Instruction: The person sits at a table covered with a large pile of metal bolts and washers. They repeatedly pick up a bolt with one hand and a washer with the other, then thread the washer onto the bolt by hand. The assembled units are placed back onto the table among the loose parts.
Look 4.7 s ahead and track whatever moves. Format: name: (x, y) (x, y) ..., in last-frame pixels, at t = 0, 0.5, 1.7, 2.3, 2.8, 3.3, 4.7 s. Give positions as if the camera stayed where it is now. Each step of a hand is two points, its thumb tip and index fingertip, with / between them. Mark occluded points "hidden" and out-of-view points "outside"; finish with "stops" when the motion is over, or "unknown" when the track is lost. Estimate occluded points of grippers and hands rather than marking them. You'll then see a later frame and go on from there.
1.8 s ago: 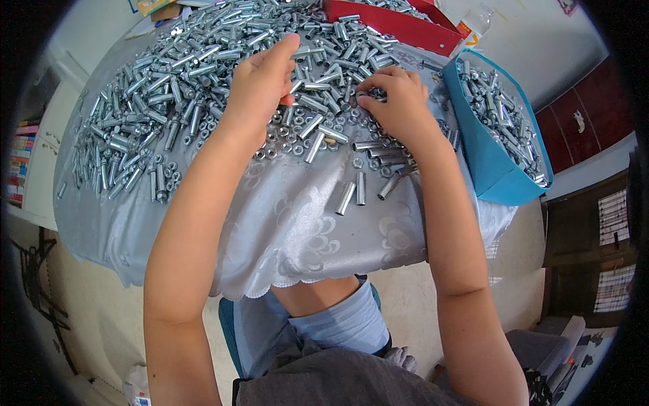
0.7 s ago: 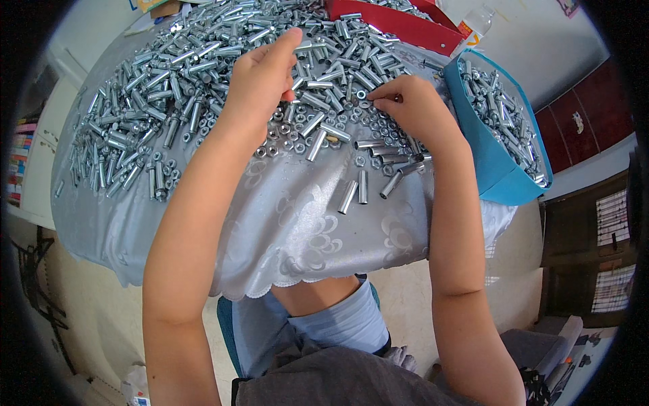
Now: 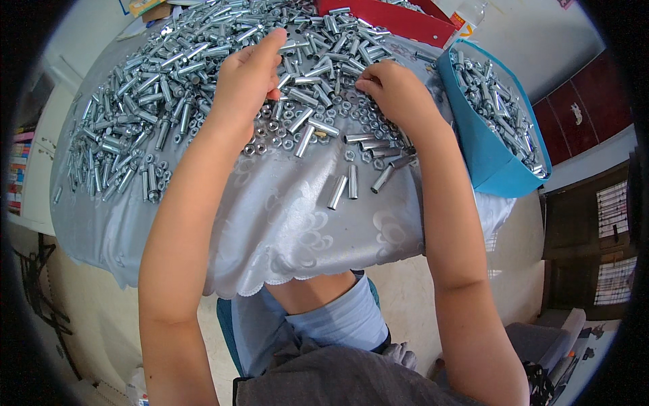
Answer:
silver sleeved anchor bolt: (289, 46) (294, 49) (319, 64) (318, 58) (302, 47) (301, 51) (323, 60)
small metal washer: hidden (353, 75) (339, 62) (330, 58) hidden hidden hidden
steel hex nut: hidden hidden hidden hidden (339, 113) (343, 110) (349, 57)
left hand: (284, 34)/(283, 62) (289, 33)/(270, 68) (318, 46)/(293, 83) (317, 40)/(292, 77) (300, 32)/(281, 71) (297, 37)/(284, 73) (319, 44)/(293, 83)
right hand: (361, 84)/(365, 82) (354, 77)/(357, 76) (343, 61)/(337, 63) (335, 62)/(334, 57) (346, 118)/(343, 109) (352, 115)/(348, 103) (343, 62)/(344, 65)

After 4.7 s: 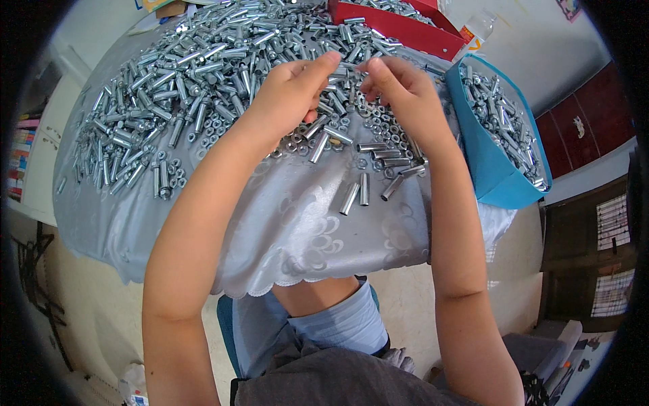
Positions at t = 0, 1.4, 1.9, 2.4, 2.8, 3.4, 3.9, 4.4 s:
steel hex nut: (365, 68) (354, 80) (356, 83) (363, 79) hidden hidden hidden hidden
left hand: (338, 54)/(312, 89) (346, 63)/(323, 95) (344, 59)/(324, 94) (355, 68)/(339, 93) (311, 33)/(305, 62) (319, 93)/(328, 78) (315, 110)/(326, 94) (318, 103)/(318, 88)
right hand: (359, 72)/(360, 75) (347, 100)/(355, 89) (348, 89)/(357, 87) (367, 61)/(362, 96) (400, 43)/(388, 70) (401, 45)/(392, 69) (393, 53)/(388, 71) (346, 105)/(337, 89)

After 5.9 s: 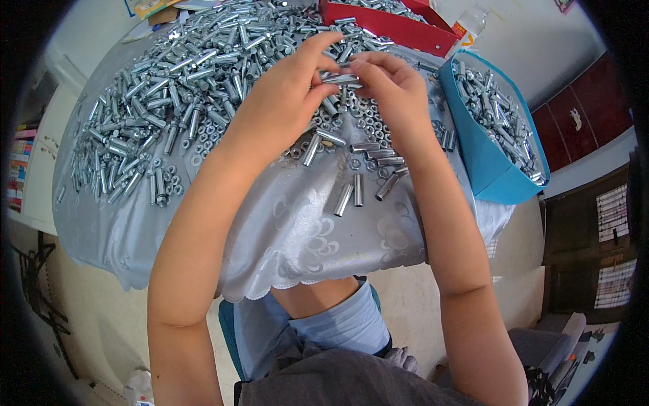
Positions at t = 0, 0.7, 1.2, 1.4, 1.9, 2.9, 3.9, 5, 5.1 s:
shiny metal sleeve: (339, 78) (301, 84) (306, 85) (309, 87) (333, 64) hidden hidden hidden hidden
left hand: (331, 89)/(338, 41) (317, 81)/(315, 46) (321, 90)/(320, 48) (324, 91)/(321, 51) (333, 74)/(330, 46) (296, 38)/(293, 74) (313, 49)/(305, 82) (302, 48)/(295, 79) (303, 48)/(296, 79)
right hand: (358, 65)/(353, 60) (368, 60)/(363, 51) (360, 65)/(358, 54) (358, 66)/(357, 57) (353, 68)/(349, 68) (362, 85)/(360, 80) (344, 103)/(346, 84) (361, 94)/(361, 85) (361, 93)/(360, 84)

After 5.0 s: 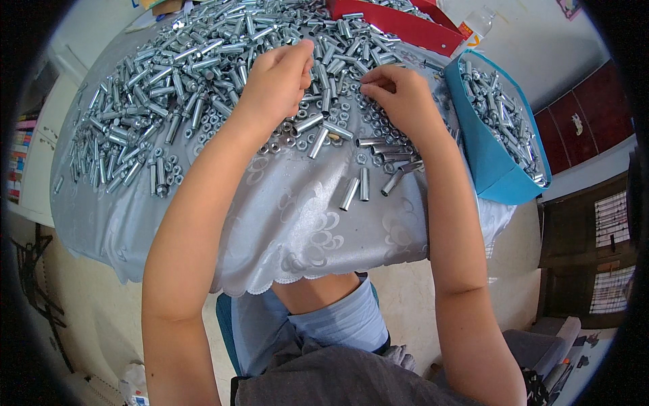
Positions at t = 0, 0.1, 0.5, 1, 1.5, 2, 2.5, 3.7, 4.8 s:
shiny metal sleeve: hidden hidden hidden hidden hidden hidden hidden (335, 93) (329, 79)
small metal washer: hidden hidden hidden hidden hidden hidden (360, 107) (348, 90) (338, 76)
left hand: (311, 40)/(303, 70) (312, 40)/(304, 70) (314, 41)/(304, 71) (316, 41)/(307, 70) (314, 41)/(305, 72) (314, 41)/(305, 73) (314, 43)/(313, 72) (343, 72)/(332, 109) (326, 51)/(320, 94)
right hand: (367, 89)/(368, 80) (368, 88)/(366, 79) (372, 112)/(367, 106) (369, 109)/(358, 100) (362, 107)/(352, 97) (361, 109)/(359, 99) (365, 111)/(366, 101) (357, 86)/(347, 88) (344, 81)/(339, 68)

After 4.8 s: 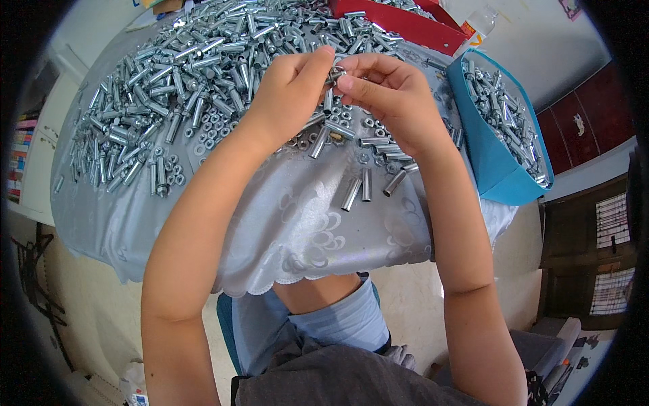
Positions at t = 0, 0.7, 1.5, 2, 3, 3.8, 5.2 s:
shiny metal sleeve: (330, 77) (329, 78) (319, 67) (310, 70) (318, 77) (321, 79) (329, 86)
small metal washer: (339, 74) (339, 74) (327, 68) (321, 66) hidden hidden hidden
steel hex nut: hidden hidden hidden (364, 122) (335, 73) (331, 78) (341, 87)
left hand: (327, 50)/(320, 93) (332, 39)/(326, 87) (332, 51)/(330, 72) (324, 52)/(326, 74) (322, 50)/(323, 76) (324, 49)/(326, 73) (336, 55)/(331, 80)
right hand: (345, 80)/(340, 66) (350, 75)/(342, 67) (359, 82)/(359, 71) (371, 129)/(375, 115) (340, 78)/(339, 69) (344, 85)/(348, 76) (337, 90)/(347, 94)

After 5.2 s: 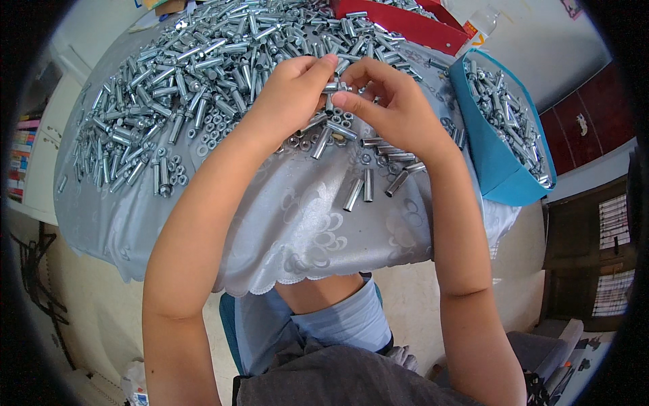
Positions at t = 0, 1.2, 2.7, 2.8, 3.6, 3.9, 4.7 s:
shiny metal sleeve: hidden hidden (294, 95) (294, 93) (314, 56) (316, 57) (306, 52)
threaded steel bolt: hidden hidden hidden hidden (320, 118) (318, 124) (342, 60)
left hand: (338, 56)/(332, 81) (301, 34)/(273, 27) (282, 103)/(310, 89) (284, 99)/(310, 87) (310, 50)/(309, 37) (310, 50)/(308, 38) (305, 45)/(298, 41)
right hand: (339, 90)/(349, 94) (379, 59)/(379, 81) (339, 139)/(318, 117) (334, 136)/(314, 116) (326, 127)/(307, 117) (328, 132)/(310, 124) (361, 65)/(364, 56)

